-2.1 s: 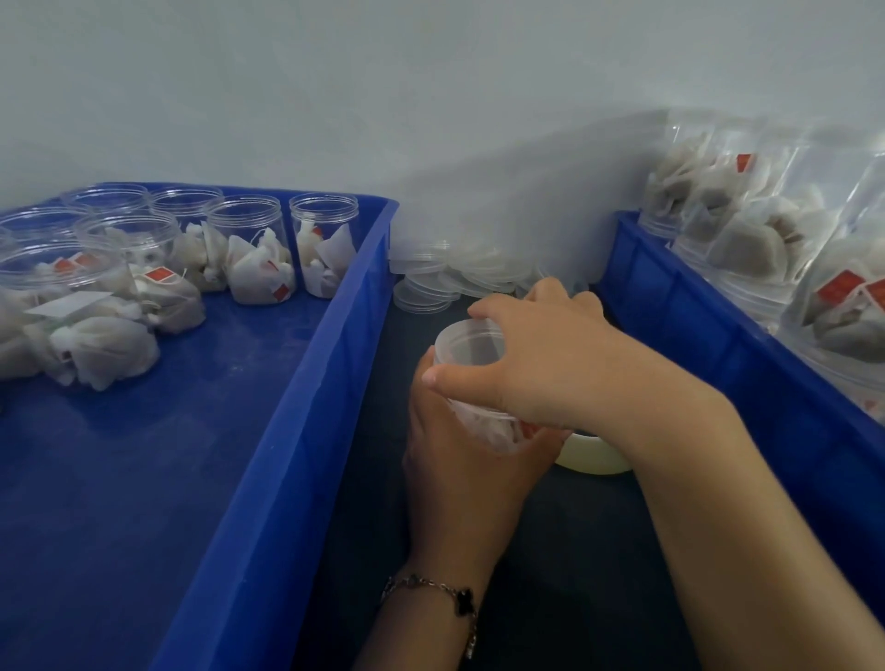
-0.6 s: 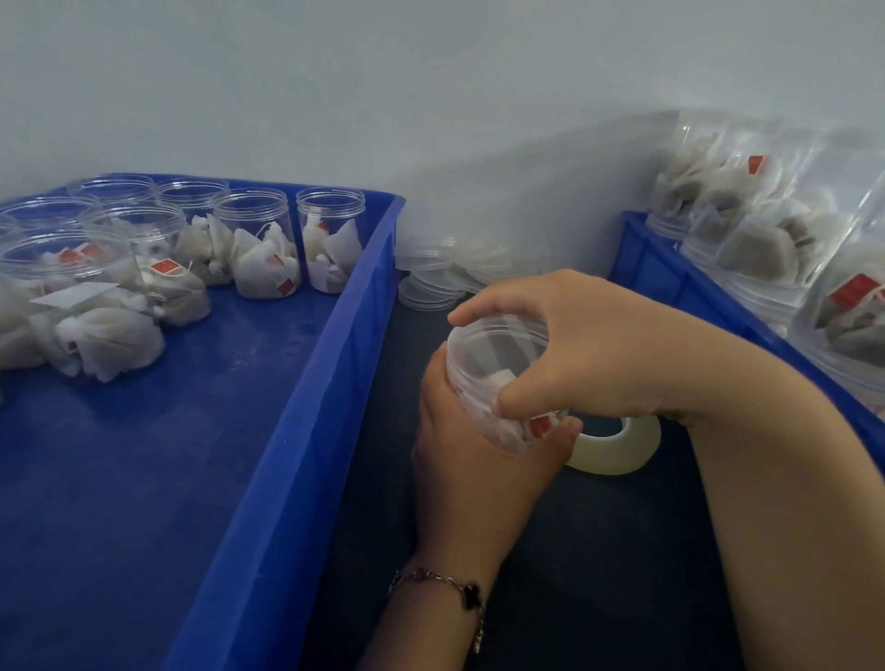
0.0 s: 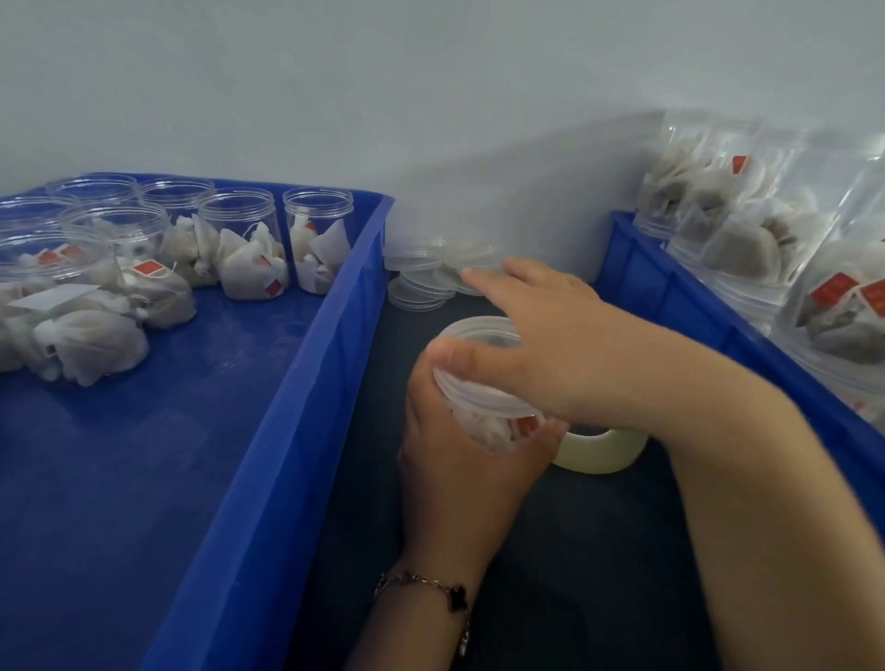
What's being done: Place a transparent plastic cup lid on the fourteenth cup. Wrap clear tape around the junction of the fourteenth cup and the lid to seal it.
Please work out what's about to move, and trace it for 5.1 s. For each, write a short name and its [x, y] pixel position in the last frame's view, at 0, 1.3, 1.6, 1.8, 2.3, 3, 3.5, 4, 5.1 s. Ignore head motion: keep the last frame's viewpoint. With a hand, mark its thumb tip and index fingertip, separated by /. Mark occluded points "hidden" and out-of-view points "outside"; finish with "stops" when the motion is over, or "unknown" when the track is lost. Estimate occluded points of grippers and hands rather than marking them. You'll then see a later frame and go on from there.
clear plastic cup of tea bags: [492, 423] [486, 431] [489, 423] [497, 425] [478, 431] [491, 421] [524, 437] stops
roll of clear tape: [597, 440] [597, 440] [597, 440] [597, 440] [597, 440] [600, 409] [620, 431] [617, 435] [631, 433]
left hand: [581, 439]/[464, 338] [554, 424]/[460, 335] [572, 432]/[467, 345] [540, 413]/[456, 361] [509, 423]/[448, 343] [560, 407]/[417, 323] [605, 455]/[557, 379] [611, 472]/[606, 437] [623, 473]/[623, 524]
right hand: [422, 345]/[446, 268] [398, 365]/[416, 318] [397, 353]/[404, 307] [409, 391]/[387, 332] [413, 351]/[410, 318] [553, 426]/[554, 376] [622, 468]/[601, 390] [618, 461]/[591, 406] [594, 464]/[580, 404]

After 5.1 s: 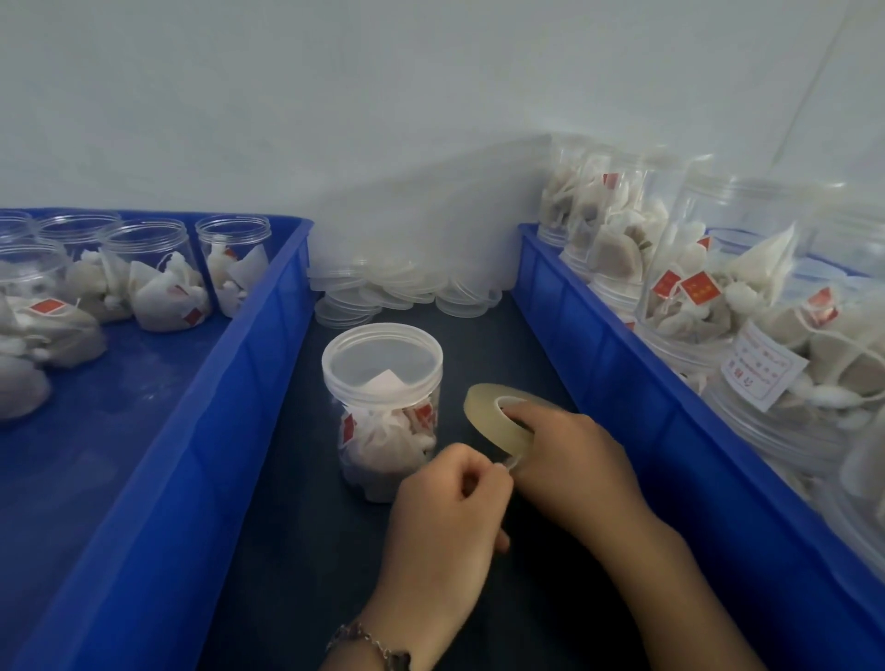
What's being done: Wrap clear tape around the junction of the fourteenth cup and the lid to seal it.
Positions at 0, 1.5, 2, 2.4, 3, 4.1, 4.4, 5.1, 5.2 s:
roll of clear tape: [517, 421] [518, 446] [515, 441] [504, 438] [527, 505] [524, 529] [486, 525] [500, 519] [526, 504]
left hand: [505, 456]/[505, 501] [498, 478]/[490, 481] [486, 469]/[488, 477] [496, 427]/[487, 406] [486, 417]/[493, 396] [507, 407]/[504, 406] [500, 390]/[496, 375] [410, 374]/[446, 397] [394, 372]/[431, 383]
right hand: [500, 454]/[486, 401] [487, 510]/[463, 426] [463, 488]/[462, 480] [479, 480]/[491, 463] [498, 472]/[488, 460] [483, 399]/[477, 408] [495, 400]/[466, 402] [509, 382]/[493, 394] [534, 364]/[516, 379]

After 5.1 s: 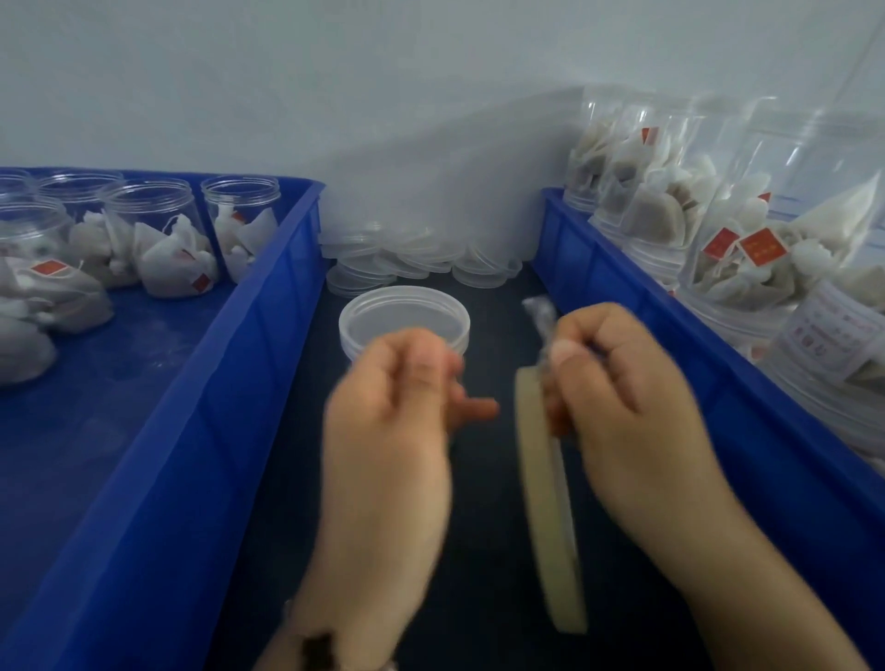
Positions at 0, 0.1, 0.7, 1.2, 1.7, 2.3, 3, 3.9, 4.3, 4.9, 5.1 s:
roll of clear tape: [549, 498] [578, 482] [531, 510] [532, 506] [533, 502] [543, 512] [539, 503] [512, 477] [540, 395] stops
left hand: [445, 333]/[483, 361] [426, 331]/[467, 345] [523, 335]/[519, 369] [518, 366]/[524, 368] [521, 356]/[528, 369] [517, 355]/[524, 372] [558, 382]/[547, 334] [463, 355]/[472, 346] [422, 338]/[410, 343] [409, 354]/[413, 381] [403, 367]/[402, 395]
right hand: [555, 346]/[535, 359] [584, 326]/[561, 344] [525, 376]/[493, 380] [528, 372]/[493, 377] [517, 363]/[509, 374] [523, 369]/[497, 363] [532, 350]/[514, 347] unknown

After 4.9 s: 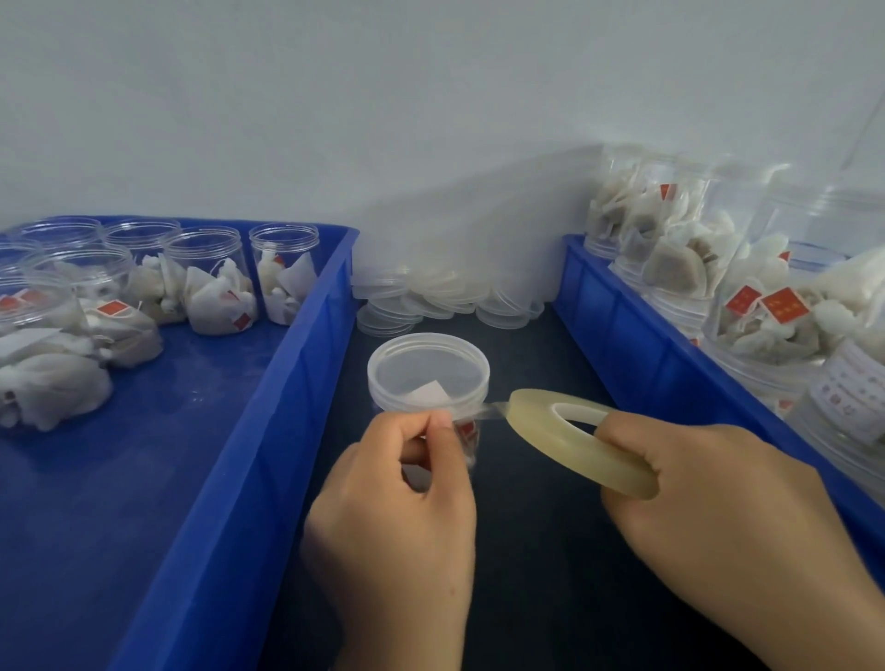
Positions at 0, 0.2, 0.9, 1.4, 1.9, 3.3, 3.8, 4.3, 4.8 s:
clear plastic cup of tea bags: [431, 437] [431, 437] [431, 437] [431, 437] [431, 437] [486, 518] [402, 481] [469, 519] [530, 544]
transparent plastic cup lid: [429, 368] [429, 368] [429, 368] [429, 368] [429, 368] [485, 396] [389, 378] [477, 394] [551, 425]
roll of clear tape: [584, 441] [578, 443] [562, 442] [563, 443] [559, 438] [575, 407] [591, 384] [598, 382] [567, 389]
left hand: [449, 404]/[452, 429] [443, 415]/[441, 441] [422, 420]/[419, 448] [415, 429]/[415, 449] [425, 427]/[422, 453] [496, 432]/[461, 393] [434, 391]/[341, 378] [487, 440]/[449, 392] [513, 608]/[517, 390]
right hand: [577, 445]/[584, 452] [573, 442]/[586, 460] [563, 443]/[559, 448] [566, 442]/[570, 459] [569, 440]/[571, 451] [585, 419]/[595, 448] [603, 409]/[597, 414] [602, 408]/[602, 410] [579, 423]/[581, 436]

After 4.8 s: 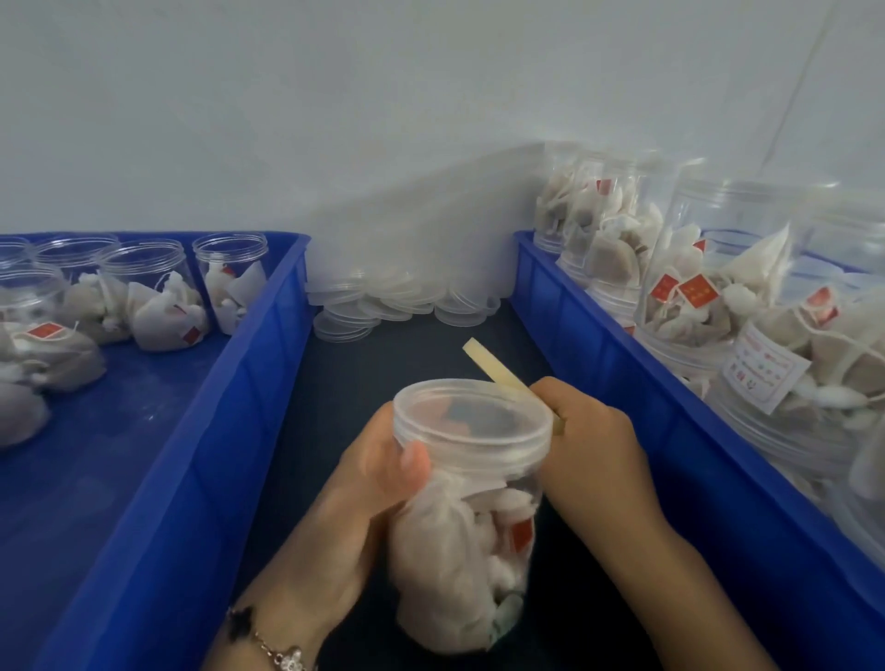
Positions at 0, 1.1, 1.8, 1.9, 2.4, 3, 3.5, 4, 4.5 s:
clear plastic cup of tea bags: [463, 533] [439, 496] [426, 470] [407, 468] [398, 485] [334, 461] [344, 461] [404, 489] [435, 511]
transparent plastic cup lid: [472, 418] [442, 404] [421, 385] [396, 381] [390, 384] [330, 375] [353, 375] [403, 381] [437, 403]
roll of clear tape: [509, 382] [518, 402] [505, 409] [485, 413] [500, 386] [501, 380] [495, 402] [494, 402] [479, 389]
left hand: [408, 593]/[457, 386] [368, 397]/[367, 390] [484, 430]/[342, 345] [452, 419]/[323, 350] [419, 435]/[332, 353] [386, 413]/[252, 341] [408, 422]/[284, 331] [411, 441]/[353, 344] [427, 391]/[426, 362]
right hand: [521, 414]/[524, 426] [513, 419]/[520, 446] [472, 441]/[484, 419] [451, 466]/[460, 390] [499, 398]/[495, 360] [505, 397]/[505, 359] [493, 417]/[493, 386] [480, 407]/[479, 385] [483, 424]/[481, 384]

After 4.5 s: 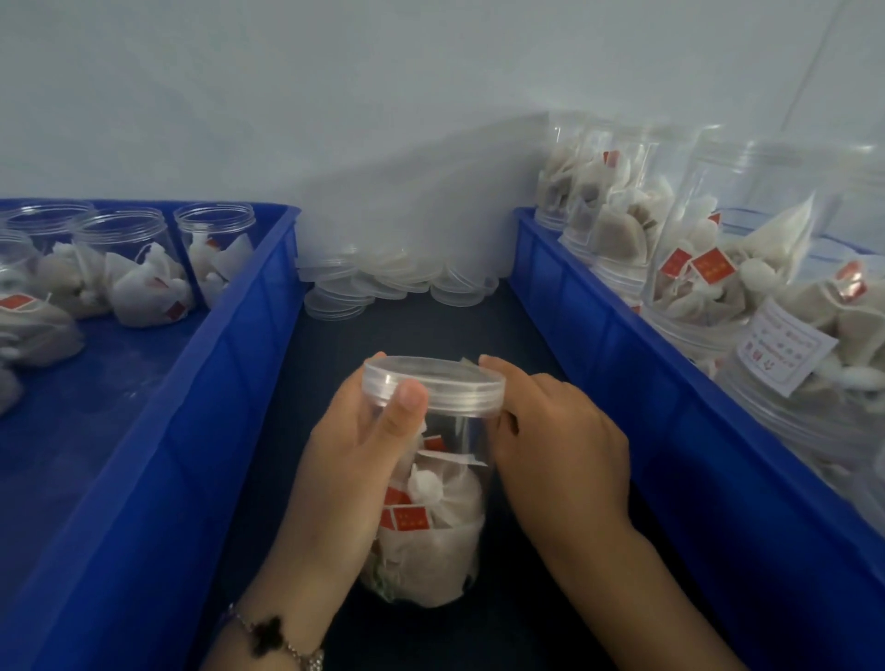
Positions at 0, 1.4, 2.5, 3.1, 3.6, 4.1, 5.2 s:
clear plastic cup of tea bags: [429, 495] [396, 505] [442, 507] [401, 501] [386, 490] [386, 485] [371, 443]
transparent plastic cup lid: [433, 382] [386, 384] [455, 393] [400, 391] [377, 383] [370, 381] [365, 395]
roll of clear tape: [477, 368] [500, 382] [529, 365] [495, 391] [518, 374] [515, 367] [461, 337]
left hand: [422, 367]/[421, 338] [418, 416]/[366, 334] [455, 392]/[365, 308] [467, 442]/[382, 347] [455, 450]/[357, 350] [460, 416]/[335, 355] [448, 431]/[338, 368]
right hand: [481, 405]/[479, 363] [490, 404]/[481, 347] [528, 382]/[514, 356] [450, 424]/[467, 301] [445, 459]/[460, 312] [436, 410]/[450, 310] [425, 350]/[446, 307]

